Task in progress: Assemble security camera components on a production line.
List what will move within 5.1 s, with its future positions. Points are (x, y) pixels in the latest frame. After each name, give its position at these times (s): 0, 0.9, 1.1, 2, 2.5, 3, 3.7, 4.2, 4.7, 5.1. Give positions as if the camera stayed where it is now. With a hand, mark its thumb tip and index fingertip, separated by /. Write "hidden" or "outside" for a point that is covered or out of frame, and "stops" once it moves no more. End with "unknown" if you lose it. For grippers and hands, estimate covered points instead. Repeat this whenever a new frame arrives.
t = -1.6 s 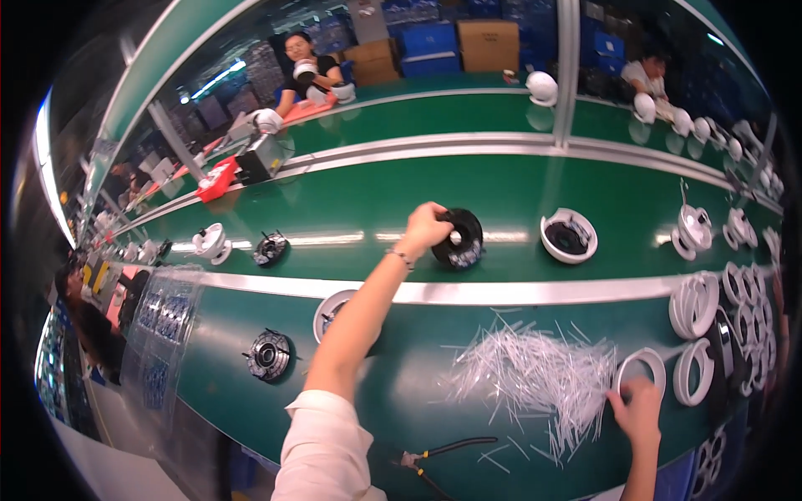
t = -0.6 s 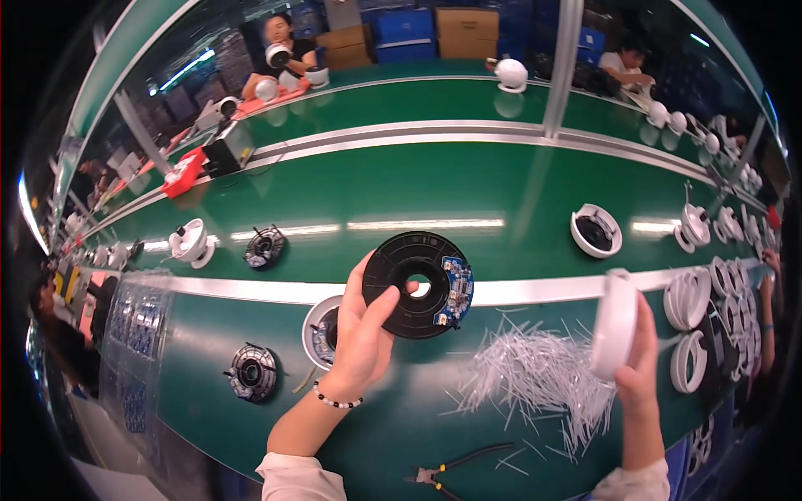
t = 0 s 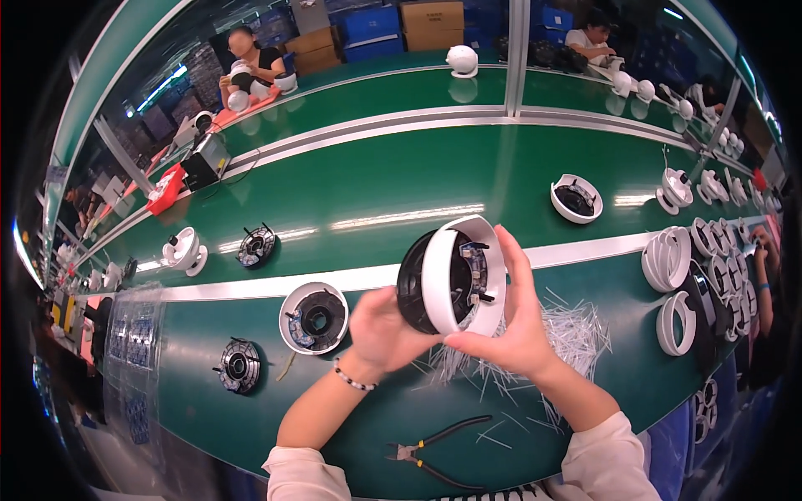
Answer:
black disc with blue circuit board: (441, 282) (433, 309) (438, 314) (437, 299) (445, 312) (478, 275) (435, 207) stops
white plastic housing ring: (464, 278) (437, 315) (440, 318) (440, 301) (447, 309) (482, 271) (435, 207) stops
black disc with blue circuit board: (256, 247) (256, 247) (256, 247) (256, 247) (256, 247) (256, 247) (256, 247) (328, 256) (200, 285) (224, 401)
left hand: (387, 284)/(449, 261) (376, 285)/(443, 271) (373, 288)/(444, 273) (413, 299)/(446, 270) (400, 270)/(436, 276) (446, 228)/(462, 257) (402, 193)/(398, 180) (374, 221)/(373, 209) (262, 252)/(249, 219) (221, 402)/(207, 375)
right hand: (447, 339)/(505, 232) (432, 371)/(456, 269) (431, 375)/(459, 273) (415, 351)/(472, 256) (483, 334)/(467, 328) (509, 311)/(504, 300) (596, 446)/(599, 436) outside unknown

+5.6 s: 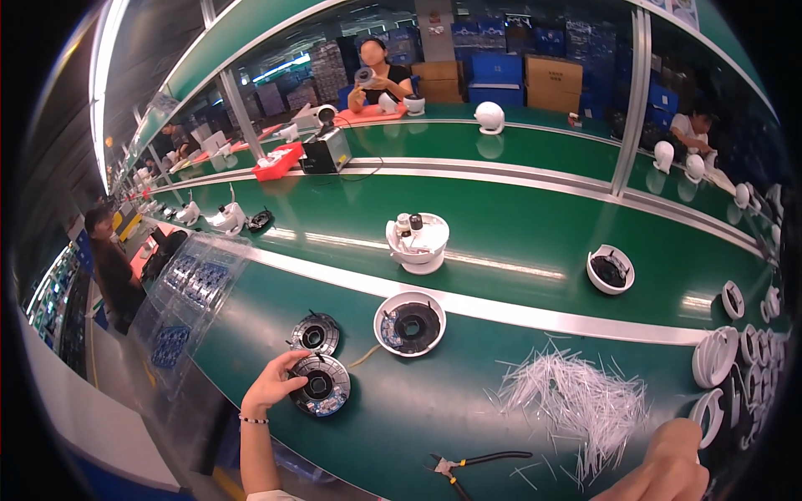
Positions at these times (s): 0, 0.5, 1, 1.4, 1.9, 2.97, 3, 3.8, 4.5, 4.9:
black disc with blue circuit board: (318, 385) (347, 371) (345, 350) stops
black and yellow cutting pliers: (457, 471) (457, 471) (457, 471) (471, 480) (582, 350) (556, 275) (560, 273) (483, 443) (463, 461) (458, 450)
left hand: (307, 383)/(311, 355) (322, 369)/(313, 346) (363, 342)/(359, 310) (423, 259)/(427, 237) (507, 269)/(504, 253) (538, 246)/(534, 243) (541, 243)/(538, 240) (380, 393)/(555, 426) (424, 345)/(494, 369) (317, 362)/(316, 347)

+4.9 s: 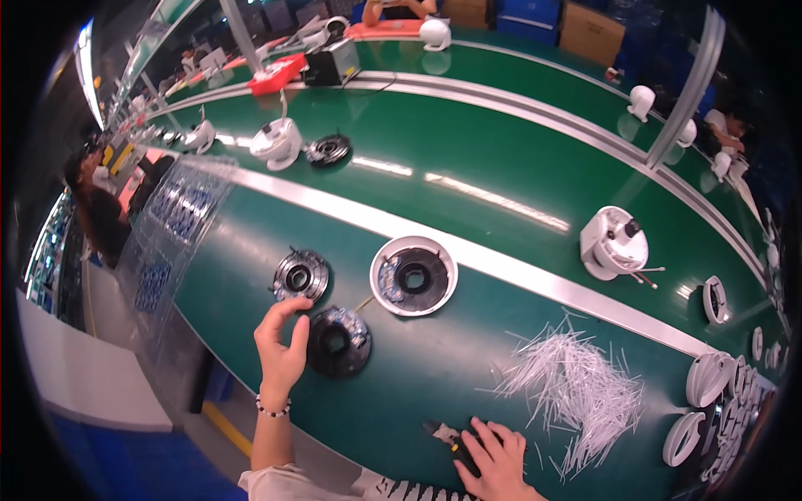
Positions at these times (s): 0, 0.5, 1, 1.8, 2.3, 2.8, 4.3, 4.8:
black disc with blue circuit board: (336, 342) (343, 339) (349, 340) (320, 346) stops
black disc with blue circuit board: (330, 152) (330, 152) (330, 152) (330, 152) (402, 169) (467, 177) (681, 431) (605, 354)
white plastic housing ring: (684, 438) (684, 438) (684, 438) (684, 438) (684, 438) (684, 438) (687, 438) (638, 463)
left hand: (305, 321)/(305, 303) (367, 363)/(360, 332) (353, 345)/(353, 331) (409, 196)/(399, 186) (382, 156)/(370, 153) (425, 161)/(426, 161) (550, 324)/(561, 319) (538, 296)/(549, 286)
right hand: (465, 461)/(470, 432) (467, 461)/(473, 432) (468, 463)/(476, 436) (457, 463)/(468, 435) (458, 473)/(473, 445) (470, 479)/(480, 440) (676, 439)/(678, 443) (616, 488)/(629, 483)

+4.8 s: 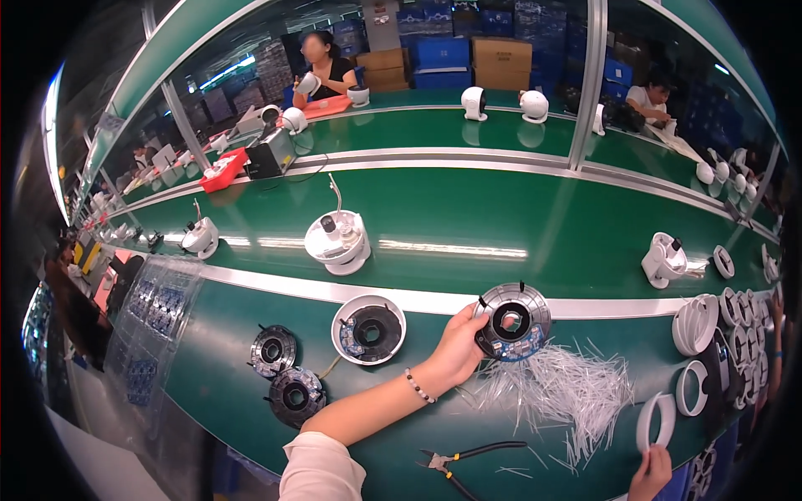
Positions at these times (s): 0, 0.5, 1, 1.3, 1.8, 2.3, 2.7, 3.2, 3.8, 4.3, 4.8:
black disc with blue circuit board: (511, 322) (503, 306) (543, 317) (540, 326) (524, 327) (506, 339) (534, 335) (532, 335) (504, 336) (426, 260) (409, 240)
white plastic housing ring: (655, 425) (652, 431) (586, 337) (540, 323) (524, 329) (516, 349) (521, 340) (519, 339) (503, 339) (427, 261) (410, 240)
left hand: (488, 313)/(497, 302) (478, 301)/(483, 283) (509, 340)/(507, 292) (507, 367)/(523, 310) (478, 294)/(520, 299) (481, 301)/(515, 290) (452, 291)/(525, 292) (481, 329)/(521, 308) (483, 344)/(505, 290) (386, 238)/(401, 241) (380, 222)/(385, 226)
right hand: (644, 455)/(655, 446) (627, 450)/(673, 405) (583, 352)/(608, 294) (506, 362)/(571, 286) (488, 381)/(561, 292) (480, 400)/(556, 303) (477, 399)/(562, 300) (475, 392)/(557, 296) (460, 391)/(550, 309) outside/(476, 457) outside/(475, 456)

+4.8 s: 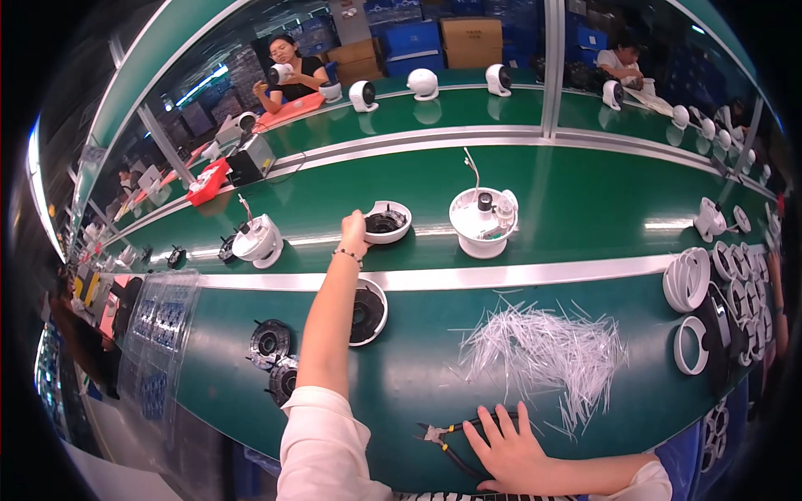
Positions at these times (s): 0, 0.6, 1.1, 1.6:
black and yellow cutting pliers: (449, 437) (577, 238) (540, 188) (546, 190)
black disc with blue circuit board: (383, 223) (412, 212) stops
white plastic housing ring: (385, 223) (412, 210) stops
left hand: (356, 209)/(362, 213) (462, 204)/(471, 190) (501, 191)/(501, 190) (519, 190)/(518, 191)
right hand: (484, 480)/(472, 426) (601, 268)/(606, 234) (569, 195)/(557, 171) (570, 197)/(562, 177)

